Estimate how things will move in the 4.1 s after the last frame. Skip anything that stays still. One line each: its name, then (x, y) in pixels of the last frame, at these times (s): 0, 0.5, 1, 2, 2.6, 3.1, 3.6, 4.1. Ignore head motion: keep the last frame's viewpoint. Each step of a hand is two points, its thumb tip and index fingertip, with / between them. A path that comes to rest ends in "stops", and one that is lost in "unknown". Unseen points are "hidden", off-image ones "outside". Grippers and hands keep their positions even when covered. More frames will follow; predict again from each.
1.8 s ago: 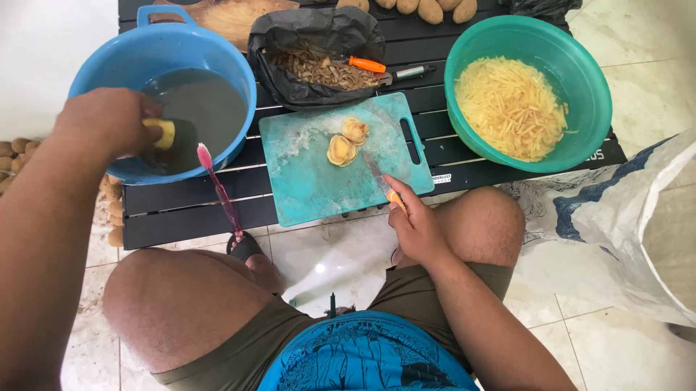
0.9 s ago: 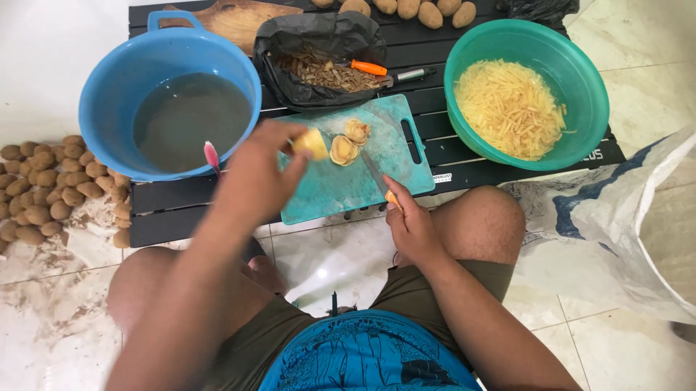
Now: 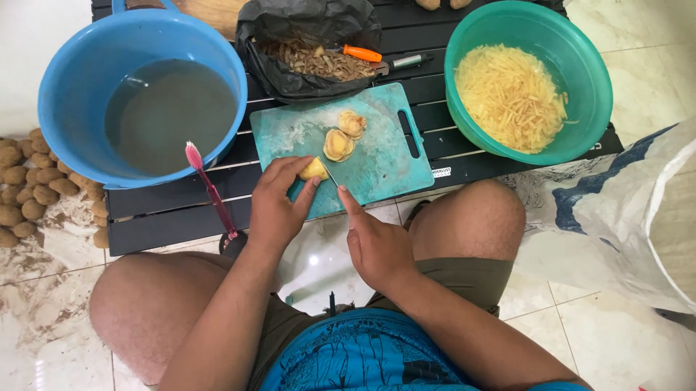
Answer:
small knife with orange handle: (333, 180) (330, 177) (334, 181) (345, 170) (329, 179) (326, 174) (331, 181) (330, 181)
right hand: (356, 227)/(340, 187) (352, 229)/(336, 186) (352, 227)/(342, 184) (368, 217)/(352, 178) (352, 225)/(334, 184) (347, 220)/(331, 178) (351, 227)/(337, 187) (353, 228)/(341, 190)

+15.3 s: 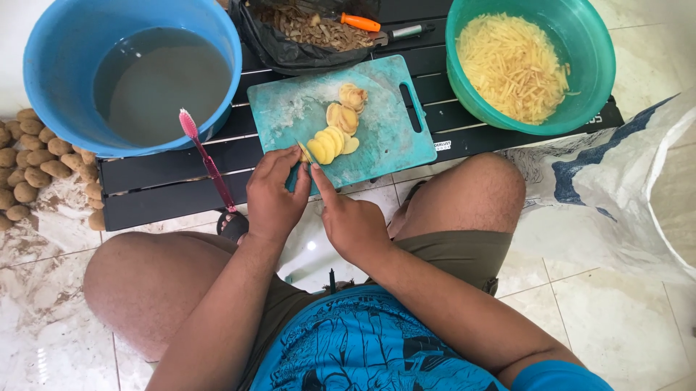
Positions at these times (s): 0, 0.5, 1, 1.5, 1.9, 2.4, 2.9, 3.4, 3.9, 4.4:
small knife with orange handle: (309, 157) (306, 158) (319, 173) (320, 172) (321, 173) (312, 165) (309, 162) (311, 167) (318, 174) (312, 166)
right hand: (332, 206)/(317, 164) (329, 206)/(315, 163) (334, 204)/(320, 166) (336, 204)/(321, 168) (342, 214)/(328, 176) (335, 216)/(322, 176) stops

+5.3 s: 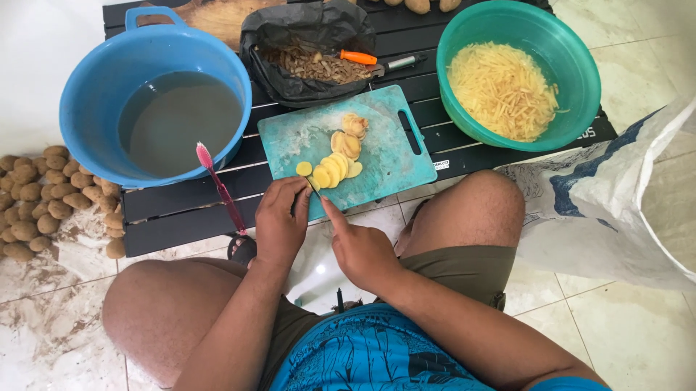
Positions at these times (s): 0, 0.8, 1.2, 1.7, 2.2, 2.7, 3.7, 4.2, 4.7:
small knife with orange handle: (315, 190) (391, 144) (423, 131) (411, 134) (408, 136) (410, 137) (395, 139) (392, 141) (387, 137)
peeled potato piece: (311, 184) (326, 172) (325, 172) (338, 163) (357, 150) stops
thin round potato slice: (304, 168) (304, 168) (304, 168) (304, 168) (304, 168) (295, 167) (277, 165) (281, 165) (283, 160)
left hand: (308, 189)/(308, 183) (323, 201)/(293, 156) (325, 200)/(306, 163) (344, 184)/(326, 144) (364, 168)/(349, 131) (338, 169)/(315, 136) (302, 176)/(301, 165) (303, 175)/(302, 160) (308, 177)/(300, 151)
right hand: (340, 236)/(326, 200) (399, 176)/(391, 136) (421, 159)/(427, 120) (412, 162)/(413, 125) (411, 162)/(409, 128) (409, 165)/(411, 126) (394, 166)/(402, 132) (391, 169)/(398, 135) (385, 161)/(390, 125)

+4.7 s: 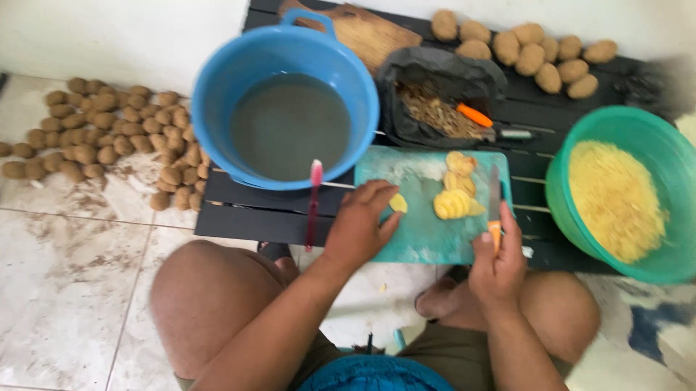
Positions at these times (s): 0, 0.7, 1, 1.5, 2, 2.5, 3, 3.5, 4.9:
small knife with orange handle: (495, 211) (415, 215) (414, 212) (409, 218) (414, 213) (405, 206) (413, 229) (405, 204) (403, 204)
right hand: (483, 233)/(502, 200) (427, 266)/(420, 225) (424, 257)/(418, 217) (415, 276)/(415, 230) (423, 265)/(422, 222) (410, 258)/(413, 216) (421, 283)/(422, 240) (413, 253)/(413, 213) (411, 253)/(411, 212)

